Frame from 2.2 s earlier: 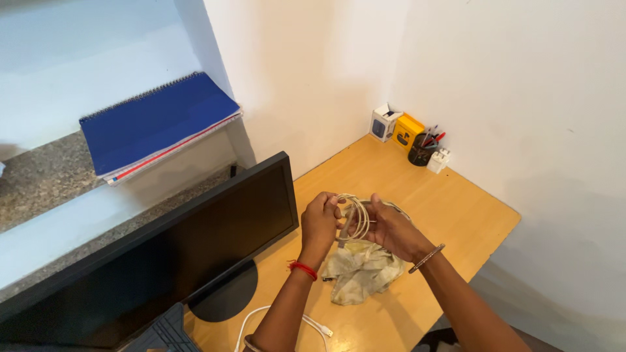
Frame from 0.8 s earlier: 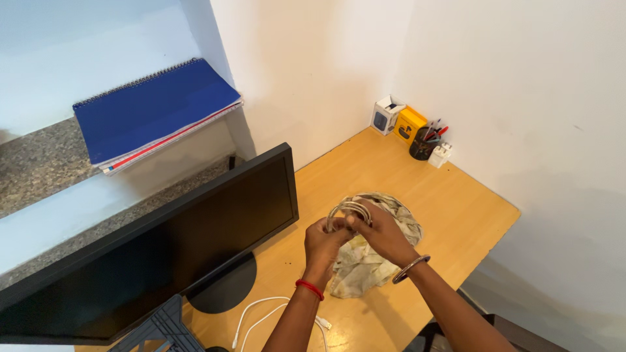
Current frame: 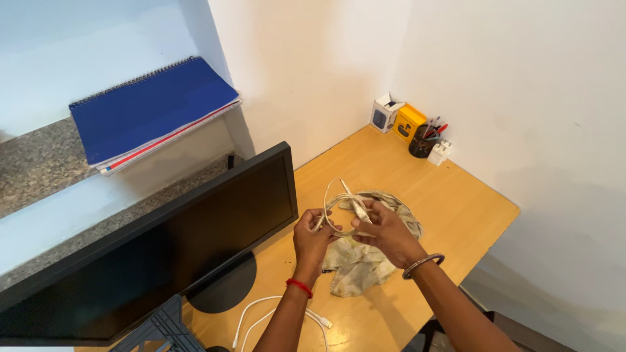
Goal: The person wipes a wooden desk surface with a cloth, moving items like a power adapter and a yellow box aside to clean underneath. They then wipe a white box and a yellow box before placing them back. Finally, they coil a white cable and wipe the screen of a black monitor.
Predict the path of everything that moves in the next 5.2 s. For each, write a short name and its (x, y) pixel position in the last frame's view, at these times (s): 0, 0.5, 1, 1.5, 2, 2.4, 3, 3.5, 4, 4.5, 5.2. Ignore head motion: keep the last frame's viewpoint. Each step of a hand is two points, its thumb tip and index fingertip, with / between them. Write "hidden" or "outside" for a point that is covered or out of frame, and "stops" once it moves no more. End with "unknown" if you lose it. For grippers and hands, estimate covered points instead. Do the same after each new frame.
beige-grey USB cable: (343, 210) (340, 209) (354, 203) (424, 173) (451, 181) (460, 177) stops
white cable: (271, 311) (271, 311) (271, 311) (271, 311) (271, 311) (271, 311) (271, 311) (293, 301) (316, 223) (394, 187) (389, 151)
left hand: (335, 225)/(329, 213) (327, 205)/(330, 207) (336, 200)/(343, 194) (373, 188)/(369, 183) (434, 199)/(431, 196) (435, 199)/(433, 191) (293, 266)/(293, 258) (274, 298)/(266, 289) (287, 192)/(293, 174) (352, 194)/(369, 208) (301, 158)/(314, 149)
right hand: (357, 219)/(357, 206) (369, 216)/(368, 209) (368, 212)/(374, 191) (429, 182)/(428, 186) (455, 195)/(455, 200) (465, 189)/(468, 187) (327, 247)/(320, 236) (312, 280)/(303, 278) (333, 249)/(333, 248) (373, 196)/(372, 193) (362, 223)/(353, 223)

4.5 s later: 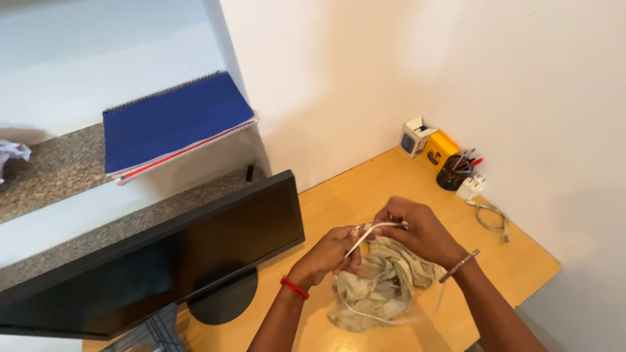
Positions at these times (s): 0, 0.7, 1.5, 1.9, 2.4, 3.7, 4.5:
white cable: (364, 244) (366, 202) (363, 197) (392, 232) (407, 228) (395, 238) (393, 263)
left hand: (355, 225)/(374, 240) (307, 181)/(322, 172) (339, 170)/(347, 164) (376, 205)/(390, 227) (371, 200)/(377, 215) (366, 214)/(366, 222) (372, 231)/(379, 244)
right hand: (376, 231)/(376, 226) (363, 255)/(355, 253) (358, 256)/(356, 241) (388, 213)/(391, 210) (394, 196)/(390, 203) (388, 215)/(384, 218) (373, 246)/(373, 238)

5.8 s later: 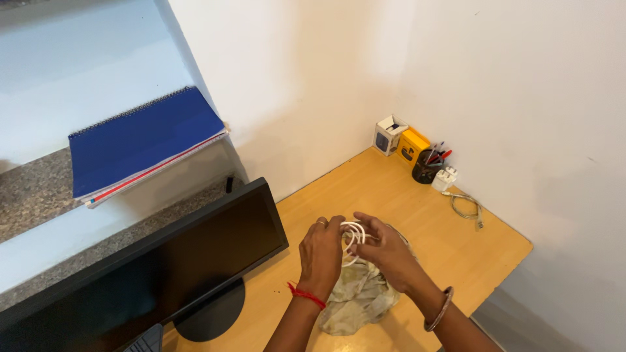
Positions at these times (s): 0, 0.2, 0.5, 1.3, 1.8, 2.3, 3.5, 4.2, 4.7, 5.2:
white cable: (352, 241) (354, 242) (348, 242) (356, 245) (335, 253) (342, 256) (363, 207) (395, 206) (449, 185) (450, 181)
beige cleaning cloth: (360, 288) (360, 288) (360, 288) (360, 288) (360, 288) (360, 288) (369, 249) (378, 234) stops
left hand: (341, 229)/(340, 221) (347, 226)/(338, 231) (335, 219)/(346, 233) (344, 235)/(349, 222) (334, 241)/(328, 236) (337, 245)/(339, 251) (352, 231)/(349, 227) (383, 209)/(380, 213) (432, 209)/(423, 202) (422, 222)/(416, 218)
right hand: (356, 237)/(354, 216) (357, 235)/(353, 215) (357, 228)/(356, 209) (357, 229)/(354, 228) (345, 244)/(346, 227) (357, 255)/(358, 244) (368, 222)/(364, 230) (400, 216)/(402, 220) (452, 198)/(456, 210) (459, 202)/(470, 201)

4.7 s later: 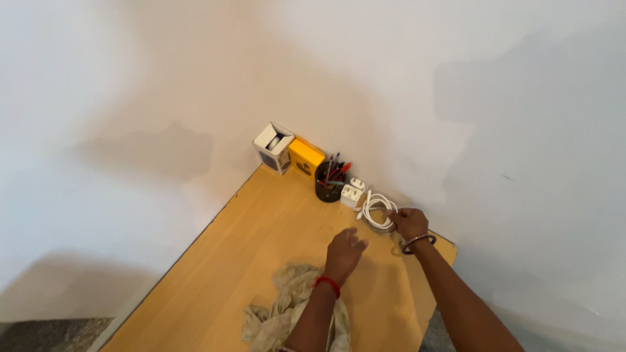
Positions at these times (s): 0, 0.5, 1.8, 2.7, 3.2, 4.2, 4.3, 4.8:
beige cleaning cloth: (291, 313) (291, 313) (248, 219) outside outside outside outside outside
left hand: (365, 242)/(354, 230) (357, 259)/(350, 250) (234, 298)/(212, 283) outside outside outside outside outside
right hand: (387, 212)/(393, 224) (395, 218)/(407, 212) (224, 242)/(226, 208) outside outside outside outside outside

